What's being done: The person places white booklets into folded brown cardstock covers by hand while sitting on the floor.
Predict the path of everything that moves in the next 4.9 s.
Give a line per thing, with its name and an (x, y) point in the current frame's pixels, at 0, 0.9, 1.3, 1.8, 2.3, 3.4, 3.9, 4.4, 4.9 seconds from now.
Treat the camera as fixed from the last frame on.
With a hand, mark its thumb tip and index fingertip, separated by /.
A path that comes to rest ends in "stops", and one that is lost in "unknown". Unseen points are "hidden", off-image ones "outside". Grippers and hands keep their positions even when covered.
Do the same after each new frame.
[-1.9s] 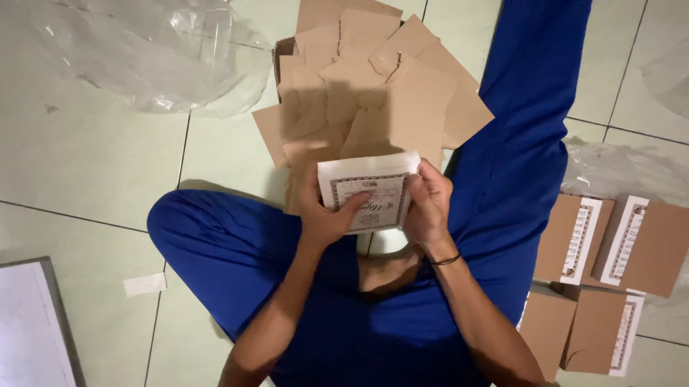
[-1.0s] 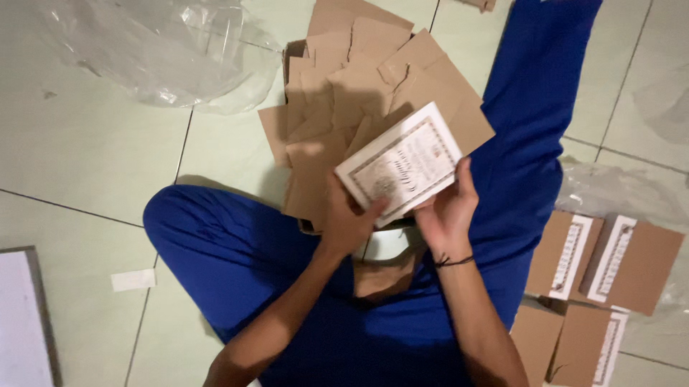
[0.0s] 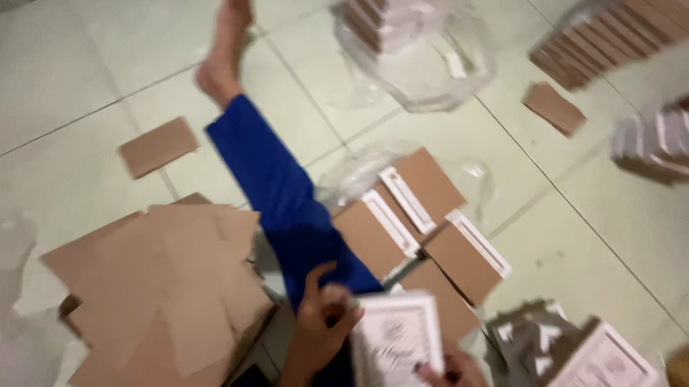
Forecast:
white booklet with Arabic text and brown backing: (376, 233) (376, 233) (358, 235) (368, 246) (275, 301) outside outside outside outside
brown cardstock cover sheet: (366, 240) (366, 240) (349, 241) (364, 255) (259, 314) (166, 376) (174, 375) (215, 344) (213, 350)
left hand: (358, 309)/(336, 271) (355, 229)/(336, 218) (357, 241)/(332, 221) (343, 252)/(338, 223) (264, 366)/(273, 349) outside outside outside outside
right hand: (421, 368)/(424, 344) (468, 319)/(484, 327) (345, 278)/(361, 239) (369, 274)/(368, 249) (307, 281)/(290, 292) outside outside/(164, 357) (191, 337)/(211, 348) (190, 335)/(204, 345)

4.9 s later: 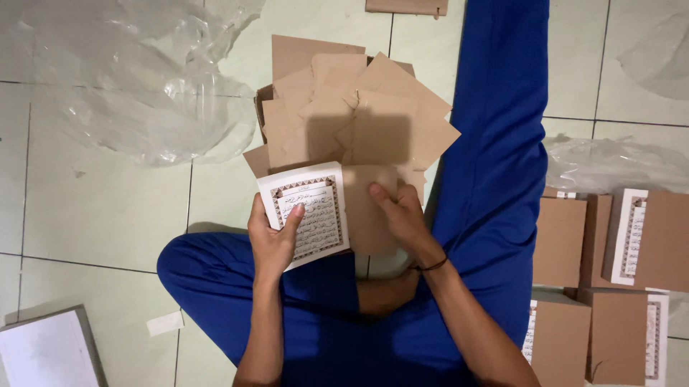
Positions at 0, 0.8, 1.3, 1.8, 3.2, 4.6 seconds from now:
left hand: (304, 204)/(289, 204) (310, 215)/(295, 203) (299, 200)/(294, 206) (299, 198)/(294, 205) (289, 200)/(288, 198) (280, 205)/(280, 204)
right hand: (377, 184)/(376, 201) (365, 196)/(367, 195) (373, 180)/(371, 187) (374, 178)/(371, 188) (373, 181)/(371, 201) (374, 181)/(367, 195)

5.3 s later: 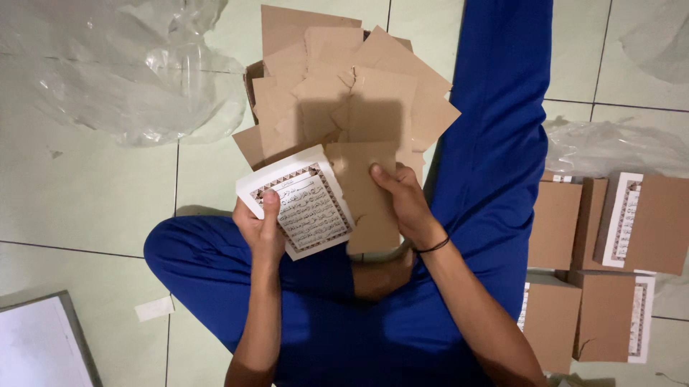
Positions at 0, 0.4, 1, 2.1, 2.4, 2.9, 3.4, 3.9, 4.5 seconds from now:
white booklet with Arabic text and brown backing: (297, 202) (294, 199) (289, 198) (293, 210) (288, 219) (288, 231) (291, 239) (295, 247) (271, 231)
brown cardstock cover sheet: (366, 197) (366, 189) (356, 175) (360, 182) (361, 191) (360, 196) (361, 201) (365, 203) (369, 154)
left hand: (269, 193)/(269, 190) (263, 192)/(263, 188) (258, 187)/(257, 187) (261, 204)/(257, 192) (256, 212)/(253, 195) (253, 224)/(248, 204) (259, 228)/(256, 208) (256, 239)/(259, 223) (229, 240)/(216, 218)
right hand: (369, 162)/(366, 177) (370, 161)/(377, 176) (357, 175)/(359, 190) (360, 190)/(367, 202) (368, 203)/(361, 199) (372, 201)/(378, 214) (362, 206)/(386, 218) (368, 215)/(386, 221) (379, 166)/(388, 165)

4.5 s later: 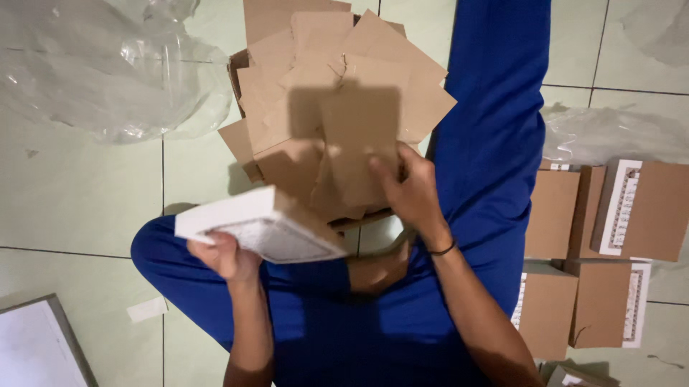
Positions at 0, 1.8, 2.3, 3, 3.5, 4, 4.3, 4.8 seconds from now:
white booklet with Arabic text and brown backing: (262, 228) (341, 187) (335, 183) (286, 191) (319, 200) (310, 188) (302, 176) (305, 181)
left hand: (218, 239)/(204, 217) (335, 196)/(323, 179) (326, 197)/(315, 177) (264, 183)/(258, 188) (298, 232)/(321, 231) (282, 173)/(273, 152) (283, 170)/(273, 175) (286, 171)/(279, 160)

